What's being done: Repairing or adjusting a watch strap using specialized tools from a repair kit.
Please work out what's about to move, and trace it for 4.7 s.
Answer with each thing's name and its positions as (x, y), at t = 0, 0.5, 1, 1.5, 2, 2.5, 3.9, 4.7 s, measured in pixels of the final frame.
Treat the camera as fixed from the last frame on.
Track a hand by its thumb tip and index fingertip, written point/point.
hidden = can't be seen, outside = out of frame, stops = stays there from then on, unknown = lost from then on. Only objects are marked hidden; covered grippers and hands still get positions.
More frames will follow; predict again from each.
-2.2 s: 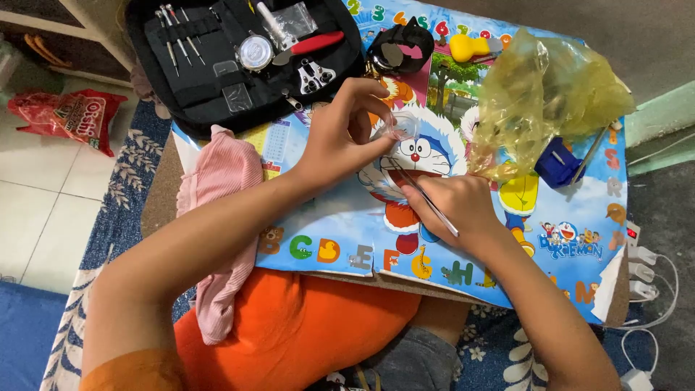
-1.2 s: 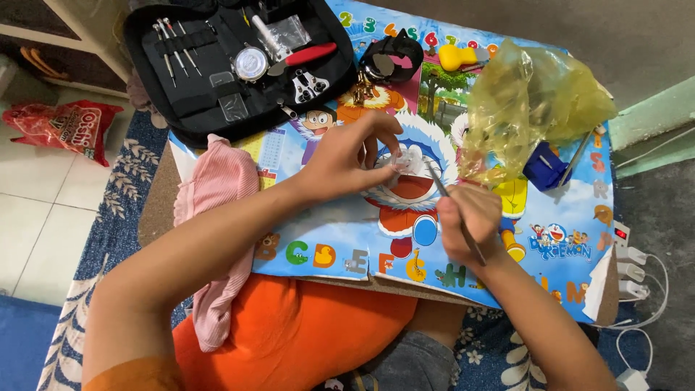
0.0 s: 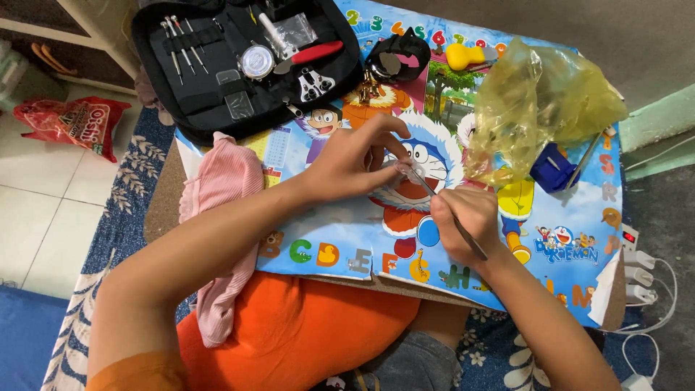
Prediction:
metal tweezers: (448, 214) (464, 195) (431, 162) (420, 170) (453, 177) (454, 176) (427, 182) hidden
small clear plastic bag: (409, 168) (404, 151) (352, 79) (382, 104) (389, 124) (394, 129) (388, 141) hidden
left hand: (400, 170)/(405, 135) (393, 150)/(396, 120) (346, 94)/(325, 52) (370, 118)/(359, 81) (379, 129)/(371, 84) (380, 141)/(377, 91) (382, 148)/(380, 100) (399, 166)/(399, 149)
right hand: (436, 190)/(439, 223) (458, 176)/(450, 210) (414, 156)/(422, 177) (402, 156)/(426, 180) (441, 162)/(444, 188) (438, 160)/(454, 185) (408, 165)/(430, 187) unknown

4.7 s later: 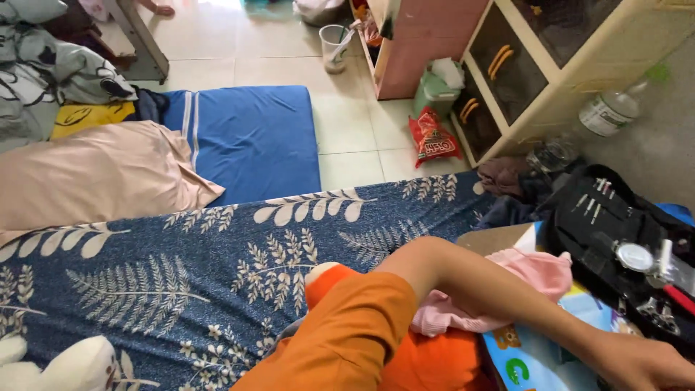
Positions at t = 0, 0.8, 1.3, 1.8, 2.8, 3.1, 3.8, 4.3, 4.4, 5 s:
left hand: outside (637, 343)/(648, 329) (647, 349)/(655, 335) outside outside outside outside outside outside outside

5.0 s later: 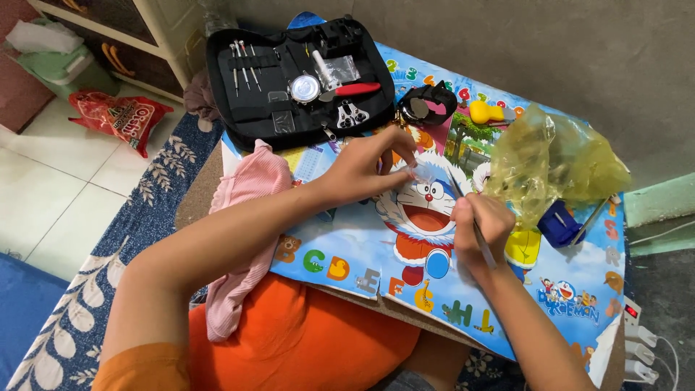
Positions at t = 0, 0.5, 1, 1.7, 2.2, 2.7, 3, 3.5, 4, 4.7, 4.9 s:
metal tweezers: (470, 217) (443, 212) (442, 215) (458, 214) (444, 225) (462, 216) (467, 214) (464, 213) (465, 214) (474, 218) (484, 203)
small clear plastic bag: (421, 172) (413, 156) (410, 143) (415, 166) (416, 171) (414, 163) (416, 167) (415, 176) (422, 181) stops
left hand: (409, 176)/(413, 149) (406, 160)/(409, 135) (400, 148)/(402, 126) (404, 165)/(416, 147) (405, 167)/(417, 156) (405, 161)/(413, 143) (402, 184)/(417, 139) (402, 180)/(403, 150) (403, 178)/(408, 132) (405, 180)/(388, 182) (403, 180)/(395, 180)
right hand: (462, 196)/(458, 227) (433, 190)/(445, 218) (431, 193)/(442, 214) (449, 194)/(455, 226) (428, 206)/(445, 230) (452, 200)/(450, 226) (465, 194)/(446, 219) (462, 193)/(440, 206) (460, 193)/(441, 205) (464, 191)/(452, 195) (483, 188)/(504, 159)

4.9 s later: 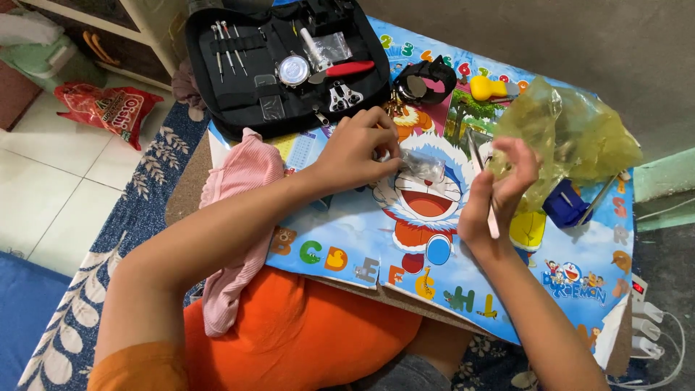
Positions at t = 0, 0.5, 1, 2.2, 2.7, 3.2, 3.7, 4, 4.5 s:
metal tweezers: (483, 185) (433, 204) (442, 207) (450, 193) (465, 194) (476, 201) (500, 187) (503, 187) (490, 188)
small clear plastic bag: (421, 167) (414, 166) (410, 175) (410, 185) (422, 184) (436, 181) (450, 173) (448, 169) (449, 159)
bunch of small metal watch pins: (424, 168) (415, 168) (408, 181) (403, 195) (405, 199) (410, 199) (423, 193) stops
left hand: (398, 164)/(390, 164) (400, 152)/(399, 151) (403, 149)/(396, 147) (415, 159)/(412, 159) (417, 156)/(415, 153) (419, 164)/(419, 151) (423, 180)/(425, 158) (424, 186)/(428, 160) (424, 187)/(431, 142)
right hand: (483, 168)/(504, 137) (434, 178)/(432, 175) (437, 177)/(425, 169) (440, 167)/(438, 169) (458, 165)/(454, 165) (473, 165)/(467, 162) (486, 163)/(478, 158) (486, 167)/(478, 160) (468, 171)/(461, 166)

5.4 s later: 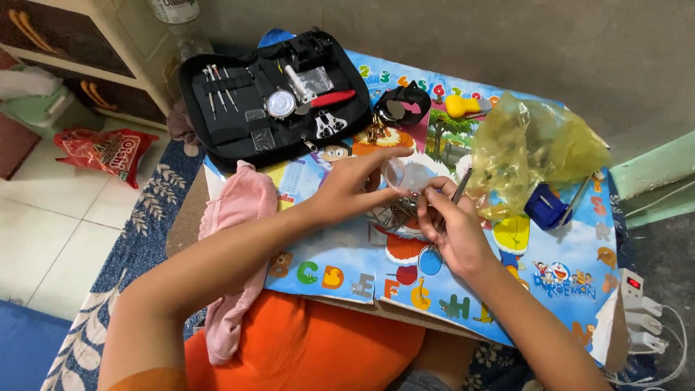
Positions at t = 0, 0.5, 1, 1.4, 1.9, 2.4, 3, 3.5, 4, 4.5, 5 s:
metal tweezers: (456, 195) (435, 200) (446, 213) (475, 213) (418, 231) (434, 236) (405, 226) (384, 258) (328, 245) (315, 256) (289, 269)
small clear plastic bag: (409, 177) (402, 179) (396, 168) (392, 166) (388, 166) (386, 163) (385, 161) (382, 154) (375, 148) (385, 155) (386, 157)
left hand: (401, 196)/(405, 150) (407, 200)/(409, 157) (406, 182)/(401, 147) (401, 179)/(395, 150) (398, 178)/(390, 151) (397, 177)/(390, 150) (394, 174)/(386, 149) (390, 166)/(383, 148) (382, 160)/(376, 140) (389, 169)/(383, 148) (391, 172)/(384, 149)
right hand: (431, 189)/(423, 187) (420, 199)/(412, 196) (442, 188)/(427, 191) (458, 200)/(431, 198) (403, 230)/(389, 219) (419, 230)/(402, 221) (415, 227)/(386, 210) (364, 253)/(369, 245) (316, 250)/(327, 250) (288, 261)/(291, 263) (264, 268)/(283, 280)

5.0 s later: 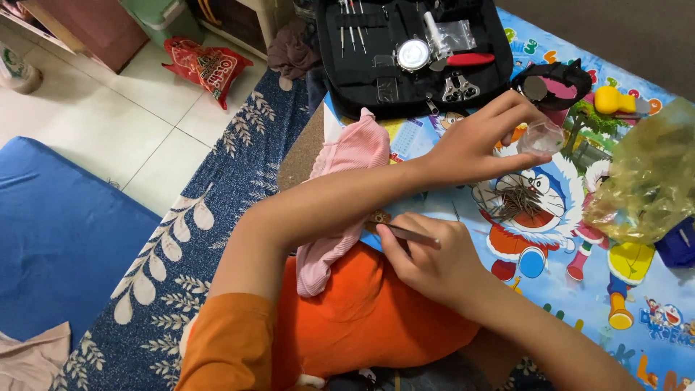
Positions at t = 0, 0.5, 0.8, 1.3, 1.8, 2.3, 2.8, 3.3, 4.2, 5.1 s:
metal tweezers: (405, 232) (412, 231) (439, 244) (674, 221) (651, 240) (520, 249) (512, 248) (622, 245) (599, 269) (660, 245)
small clear plastic bag: (540, 139) (539, 139) (540, 144) (544, 164) (547, 177) (546, 173) (545, 173) (546, 176) (549, 186) (548, 191)
left hand: (541, 159)/(540, 130) (540, 159)/(540, 130) (540, 161)/(540, 135) (547, 183)/(543, 157) (546, 194)/(541, 171) (551, 189)/(543, 168) (548, 190)/(543, 169) (547, 193)/(541, 173) (548, 201)/(545, 178) (544, 206)/(542, 186)
right hand: (380, 224)/(395, 241) (388, 215)/(406, 250) (413, 230)/(423, 264) (637, 201)/(609, 213) (612, 223)/(598, 239) (497, 229)/(507, 256) (489, 227)/(494, 253) (589, 231)/(568, 236) (559, 262)/(570, 278) (610, 236)/(594, 256)

